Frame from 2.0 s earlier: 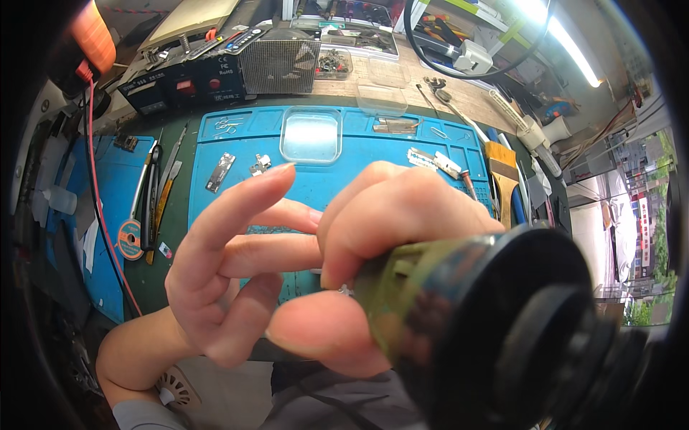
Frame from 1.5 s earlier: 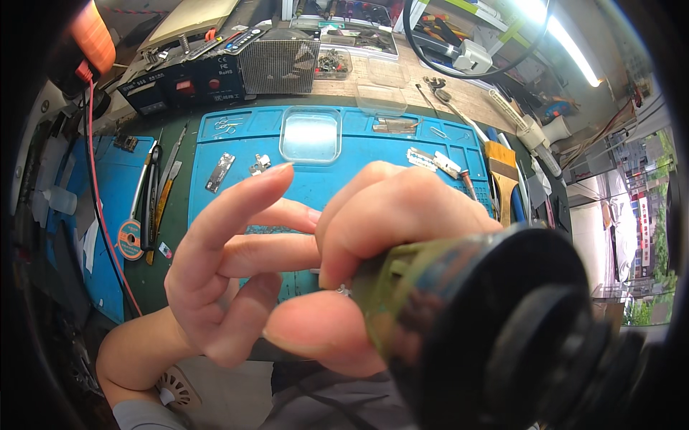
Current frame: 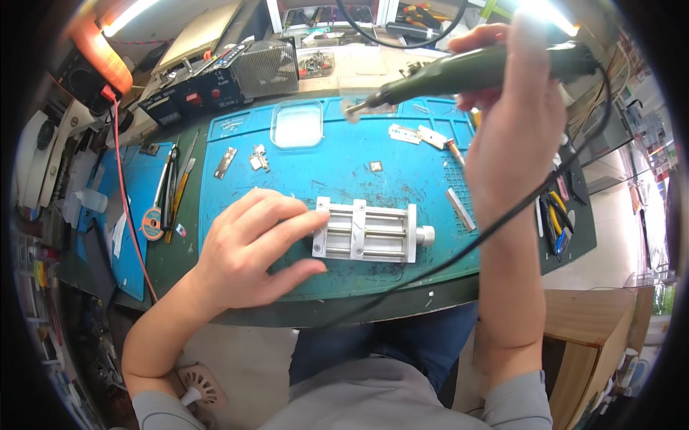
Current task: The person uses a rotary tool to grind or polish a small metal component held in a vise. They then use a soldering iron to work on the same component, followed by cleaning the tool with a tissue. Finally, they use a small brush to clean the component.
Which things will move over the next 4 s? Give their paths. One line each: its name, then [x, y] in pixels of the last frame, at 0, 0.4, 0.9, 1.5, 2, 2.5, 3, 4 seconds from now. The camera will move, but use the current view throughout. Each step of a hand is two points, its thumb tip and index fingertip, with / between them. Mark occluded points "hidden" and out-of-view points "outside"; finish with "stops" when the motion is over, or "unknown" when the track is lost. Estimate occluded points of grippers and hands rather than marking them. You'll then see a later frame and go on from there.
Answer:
green corded rotary tool: [468, 73] [504, 85] [496, 88] [504, 129] [497, 135] [501, 136] [503, 134] [503, 126]
silver metal vise: [363, 231] [363, 231] [360, 241] [345, 250] [351, 256] [343, 256] [347, 259] [371, 248]
left hand: [312, 258]/[324, 220] [295, 294]/[286, 278] [314, 269]/[325, 197] [312, 266]/[299, 196] [316, 255]/[308, 232] [311, 252]/[306, 201] [312, 261]/[331, 198] [332, 295]/[340, 215]
right hand: [521, 26]/[470, 29] [588, 49]/[537, 47] [554, 53]/[505, 51] [565, 87]/[510, 93] [564, 90]/[508, 101] [567, 89]/[513, 101] [569, 90]/[513, 100] [562, 84]/[511, 91]

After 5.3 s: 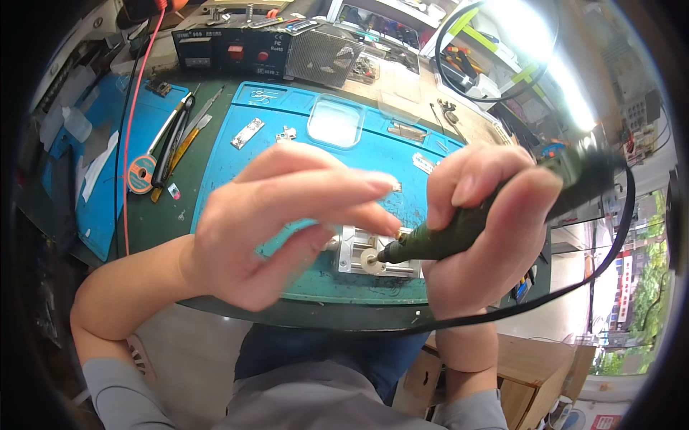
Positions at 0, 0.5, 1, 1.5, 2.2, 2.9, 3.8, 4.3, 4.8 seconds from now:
green corded rotary tool: [479, 218] [463, 229] [466, 228] [480, 247] [488, 249] [486, 249] [490, 252] [456, 244] [462, 251]
left hand: [308, 217]/[377, 170] [288, 242]/[375, 223] [295, 245]/[366, 237] [299, 247]/[366, 245] [309, 250]/[369, 246] [313, 247]/[373, 245] [316, 250]/[368, 247] [314, 251]/[361, 251] [317, 252]/[360, 252]
right hand: [572, 173]/[461, 188] [529, 226]/[432, 214] [512, 242]/[425, 224] [535, 309]/[437, 230] [543, 339]/[444, 238] [528, 368]/[449, 226] [541, 348]/[445, 246] [394, 288]/[426, 287] [478, 319]/[427, 249]

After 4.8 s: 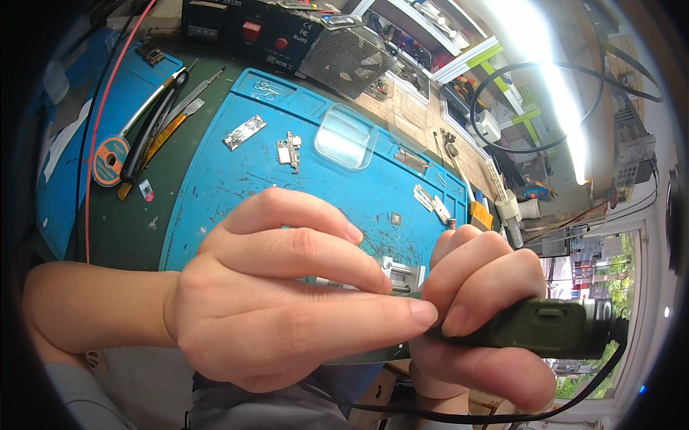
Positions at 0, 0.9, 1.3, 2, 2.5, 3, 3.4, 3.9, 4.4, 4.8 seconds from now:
green corded rotary tool: [509, 325] [501, 321] [503, 321] [508, 320] [503, 316] [502, 314] [503, 314] [502, 316] [503, 311] [503, 310]
right hand: [536, 390]/[458, 308] [409, 350]/[448, 377] [453, 347]/[459, 365] [453, 354]/[455, 367] [524, 357]/[458, 316] [529, 371]/[459, 307] [526, 347]/[458, 305] [531, 375]/[456, 303] [549, 371]/[458, 295] [550, 362]/[460, 302]

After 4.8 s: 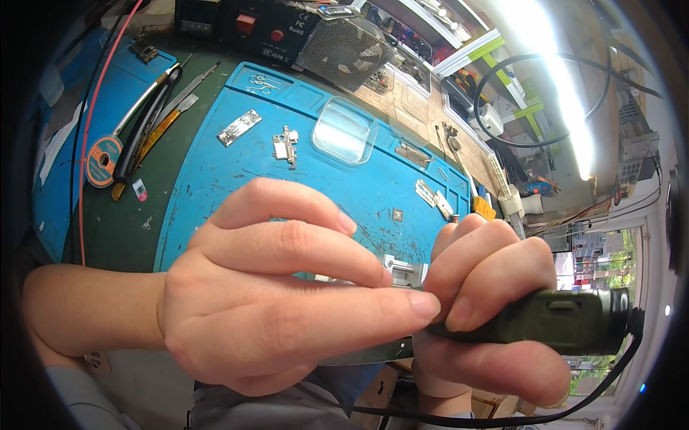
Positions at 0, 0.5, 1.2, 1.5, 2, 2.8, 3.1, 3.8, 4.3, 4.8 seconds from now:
left hand: [334, 315]/[403, 306] [336, 316]/[401, 300] [340, 317]/[403, 301] [332, 314]/[402, 303] [334, 317]/[400, 297] [342, 327]/[401, 300] [343, 324]/[397, 300] [336, 319]/[396, 307] stops
right hand: [563, 375]/[470, 308] [500, 388]/[458, 350] [567, 377]/[469, 309] [546, 367]/[465, 312] [495, 356]/[466, 340] [535, 352]/[465, 330] [548, 385]/[467, 322] [545, 413]/[467, 307] [542, 395]/[463, 299] [386, 343]/[445, 363]

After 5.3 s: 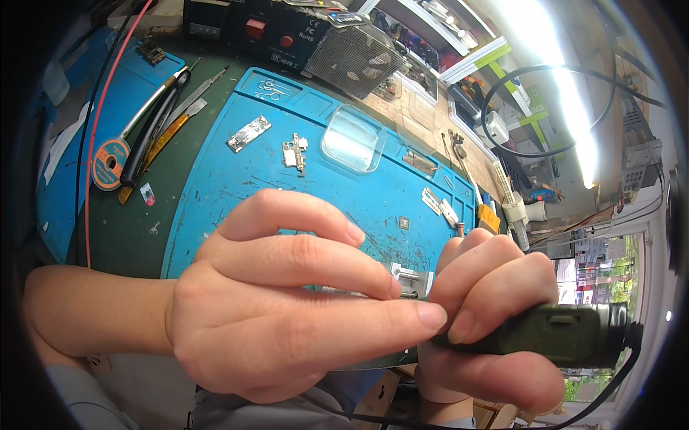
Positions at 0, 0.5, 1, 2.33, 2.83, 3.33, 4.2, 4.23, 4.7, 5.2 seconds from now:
green corded rotary tool: [517, 331] [514, 332] [549, 261] [534, 240] [532, 232] [508, 259] [523, 323] [522, 324] [531, 332] [525, 326]
silver metal vise: [405, 281] [405, 281] [405, 281] [405, 281] [402, 301] [392, 294] [399, 344] stops
left hand: [342, 323]/[403, 320] [346, 324]/[397, 319] [307, 256]/[382, 206] [324, 322]/[390, 237] [315, 300]/[374, 248] [311, 305]/[365, 233] [312, 299]/[453, 291] [308, 299]/[447, 296] [307, 301]/[423, 307] [297, 300]/[417, 312]
right hand: [407, 354]/[452, 370] [562, 368]/[470, 298] [621, 301]/[581, 230] [604, 246]/[568, 206] [609, 243]/[580, 216] [612, 296]/[577, 249] [597, 350]/[491, 281] [596, 359]/[489, 285] [595, 383]/[483, 307] [591, 384]/[477, 309]

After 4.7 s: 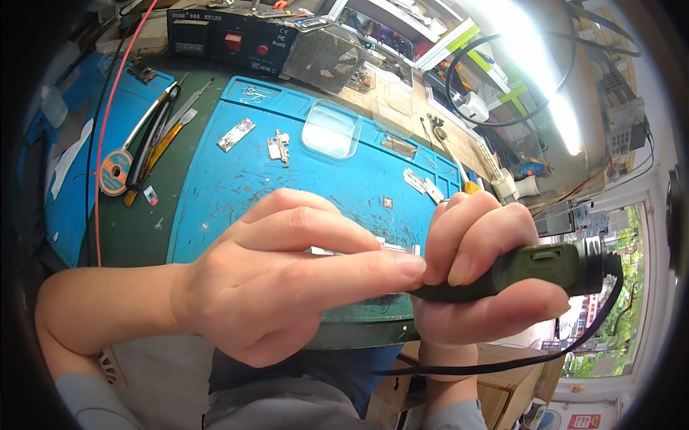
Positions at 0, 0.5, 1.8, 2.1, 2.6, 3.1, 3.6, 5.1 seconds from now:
left hand: [295, 271]/[392, 259] [285, 270]/[386, 262] [293, 273]/[379, 266] unknown
right hand: [583, 321]/[453, 258] [576, 318]/[447, 260] [551, 317]/[432, 272] [544, 321]/[431, 277] [547, 315]/[431, 284] [540, 343]/[425, 270] [535, 346]/[423, 274] [512, 382]/[427, 282]

